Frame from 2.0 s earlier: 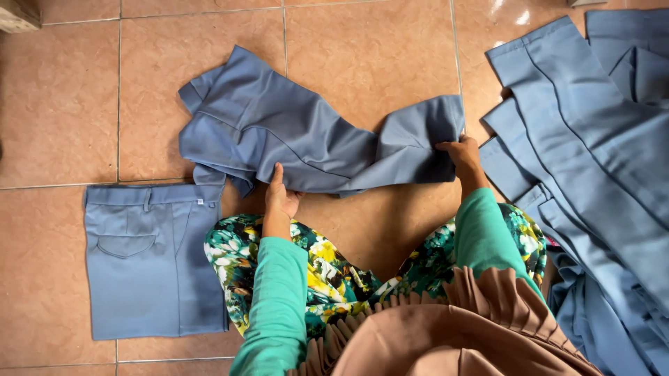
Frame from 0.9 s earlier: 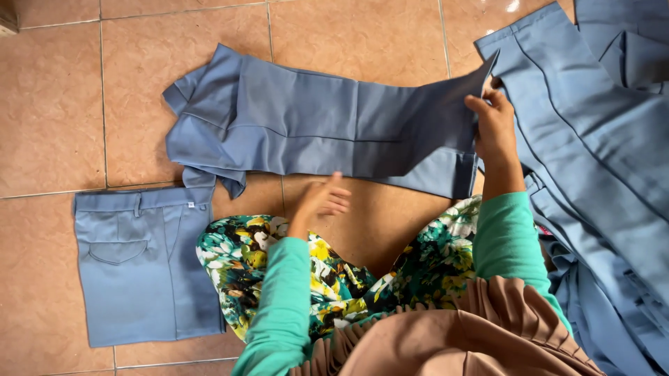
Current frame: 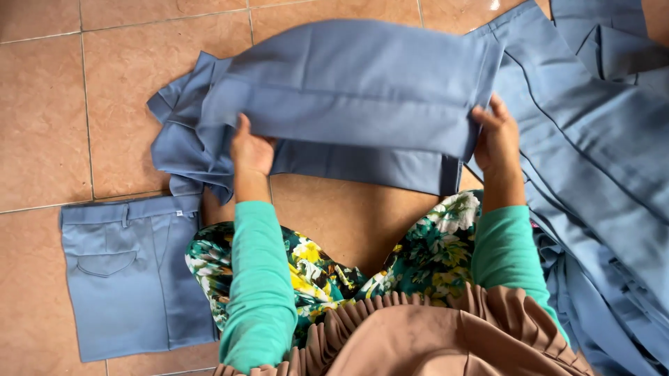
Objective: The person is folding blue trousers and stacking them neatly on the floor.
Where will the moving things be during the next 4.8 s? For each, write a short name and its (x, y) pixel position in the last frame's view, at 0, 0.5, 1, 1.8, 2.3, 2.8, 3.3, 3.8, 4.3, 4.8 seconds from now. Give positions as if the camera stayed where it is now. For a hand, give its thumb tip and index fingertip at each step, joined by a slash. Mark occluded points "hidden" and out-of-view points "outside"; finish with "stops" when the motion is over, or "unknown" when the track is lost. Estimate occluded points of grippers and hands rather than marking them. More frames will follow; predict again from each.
blue trousers: (324, 104) (312, 130) (314, 130) (364, 133) (329, 129) (315, 130) (335, 128) (377, 135) (330, 138) (323, 138)
left hand: (239, 111)/(256, 105) (273, 151)/(269, 152) (278, 163)/(275, 166) (368, 165)/(371, 162) (426, 186)/(431, 175) (313, 153)/(307, 154) (331, 159)/(324, 155) (387, 184)/(400, 170) (269, 145)/(268, 158) (270, 182)/(252, 178)
right hand: (475, 108)/(483, 90) (465, 150)/(476, 138) (449, 158)/(477, 157) (578, 107)/(581, 93) (441, 73)/(463, 63) (415, 137)/(428, 123) (457, 117)/(478, 109) (469, 94)/(471, 69) (345, 149)/(347, 131) (357, 200)/(366, 169)

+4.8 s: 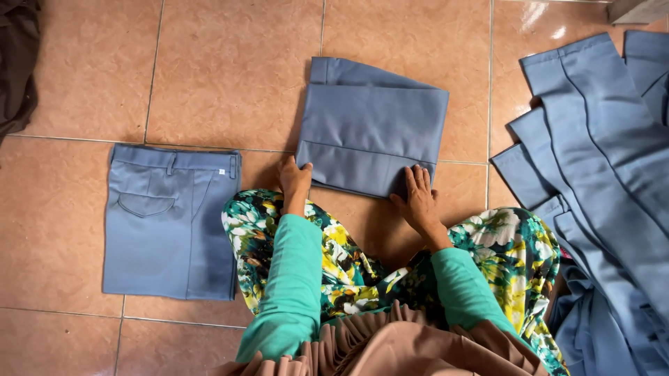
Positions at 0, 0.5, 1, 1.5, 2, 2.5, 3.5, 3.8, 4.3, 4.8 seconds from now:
blue trousers: (371, 131) (382, 138) (331, 152) (378, 133) (373, 141) (365, 150) (137, 203) (171, 228) (147, 239) (176, 230)
left hand: (309, 163)/(292, 156) (346, 182)/(328, 177) (331, 162)/(313, 149) (397, 193)/(395, 217) (375, 189)/(360, 184) (367, 194)/(341, 189) (156, 248)/(114, 243) (199, 277)/(163, 291) (148, 287)/(115, 294) (183, 285)/(163, 301)
right hand: (393, 197)/(408, 169) (402, 205)/(420, 164) (381, 203)/(379, 189) (399, 191)/(400, 187) (400, 182)/(398, 176) (424, 145)/(429, 149) (216, 128)/(227, 109) (239, 185)/(248, 167) (202, 173)/(208, 152) (237, 184)/(247, 166)

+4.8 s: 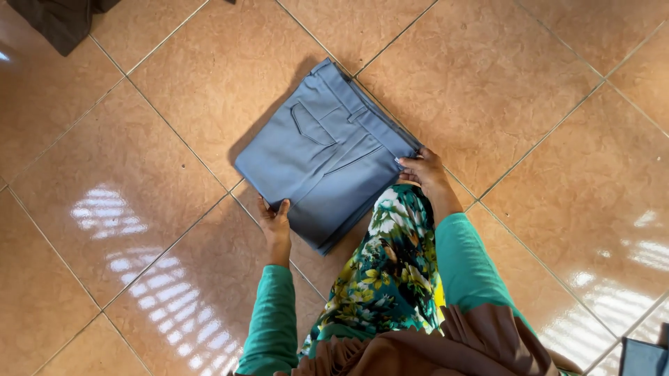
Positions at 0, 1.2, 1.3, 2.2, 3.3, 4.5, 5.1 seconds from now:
blue trousers: (326, 155) (343, 160) stops
left hand: (288, 198)/(261, 195) (434, 167)/(426, 141) (447, 171)/(440, 146) (560, 255)/(564, 229) outside outside/(648, 295) (627, 352)/(668, 346)
right hand: (398, 159)/(410, 150) (445, 170)/(464, 147) (458, 177)/(477, 156) (574, 267)/(603, 257) outside outside outside

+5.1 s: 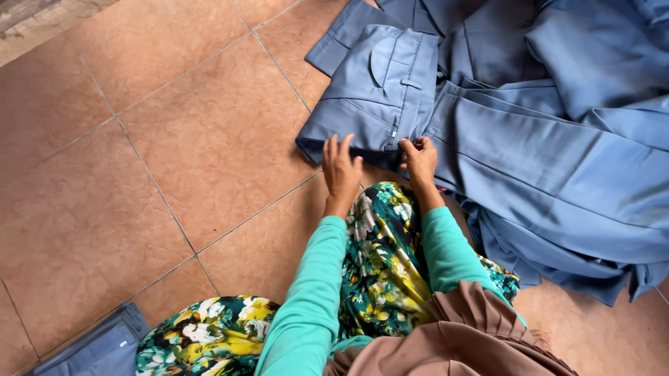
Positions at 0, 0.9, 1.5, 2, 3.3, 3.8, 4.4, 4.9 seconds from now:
blue trousers: (382, 94) (242, 156) (206, 177) (173, 202) (44, 287) (60, 288) (50, 301) (25, 279)
left hand: (359, 159)/(351, 135) (185, 246)/(206, 243) (187, 233)/(196, 242) (220, 219)/(233, 222) (191, 220)/(213, 198) (62, 293)/(91, 263) (82, 294)/(112, 271) (29, 259)/(66, 233)
right hand: (401, 139)/(410, 143) (290, 216)/(274, 196) (300, 186)/(289, 168) (281, 220)/(272, 199) (309, 193)/(300, 177) (307, 204)/(294, 191) (246, 232)/(237, 234) (299, 111)/(303, 116)

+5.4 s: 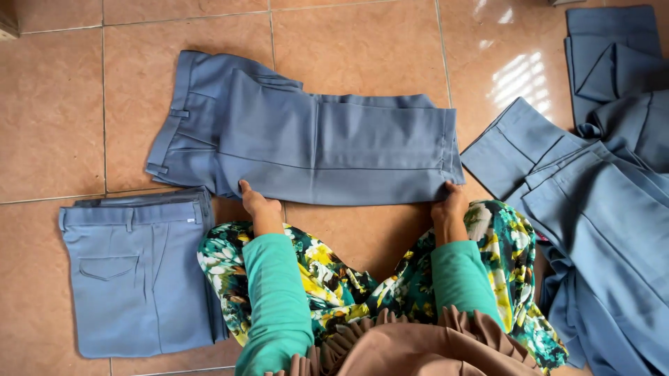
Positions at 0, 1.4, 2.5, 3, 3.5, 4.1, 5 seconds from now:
blue trousers: (303, 141) (306, 136) (378, 142) (317, 137) (312, 137) (324, 136) (365, 156)
left hand: (240, 175)/(251, 186) (327, 180)/(315, 161) (464, 188)/(461, 171) (330, 150)/(328, 157) (324, 171)/(317, 155) (334, 174)/(332, 155) (415, 240)/(411, 235)
right hand: (446, 174)/(456, 177) (447, 160)/(462, 154) (581, 117)/(586, 95) (389, 163)/(395, 139) (448, 166)/(455, 158) (467, 159)/(475, 165) (369, 175)/(374, 158)

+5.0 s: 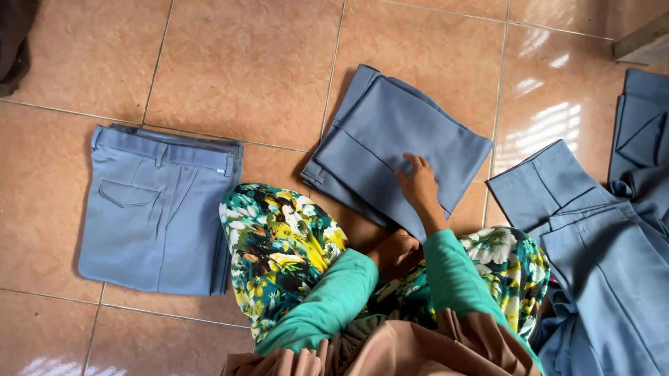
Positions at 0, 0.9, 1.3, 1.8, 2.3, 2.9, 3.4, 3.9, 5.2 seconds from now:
blue trousers: (397, 151) (407, 150) (405, 151) (392, 159) (321, 146) (388, 142) (380, 149) (309, 138) (157, 214)
left hand: (420, 247)/(416, 242) (337, 161)/(332, 157) (344, 175)/(322, 165) (350, 177)/(348, 173) (345, 140)/(328, 130) (380, 198)/(361, 213) (364, 189)/(351, 184) (250, 171)/(235, 151) (174, 270)/(143, 291)
right hand: (397, 171)/(405, 156) (421, 194)/(425, 165) (420, 196)/(423, 167) (376, 226)/(405, 179) (369, 215)/(362, 210) (401, 191)/(391, 189) (432, 178)/(425, 178) (378, 91)/(378, 85) (223, 161)/(234, 145)

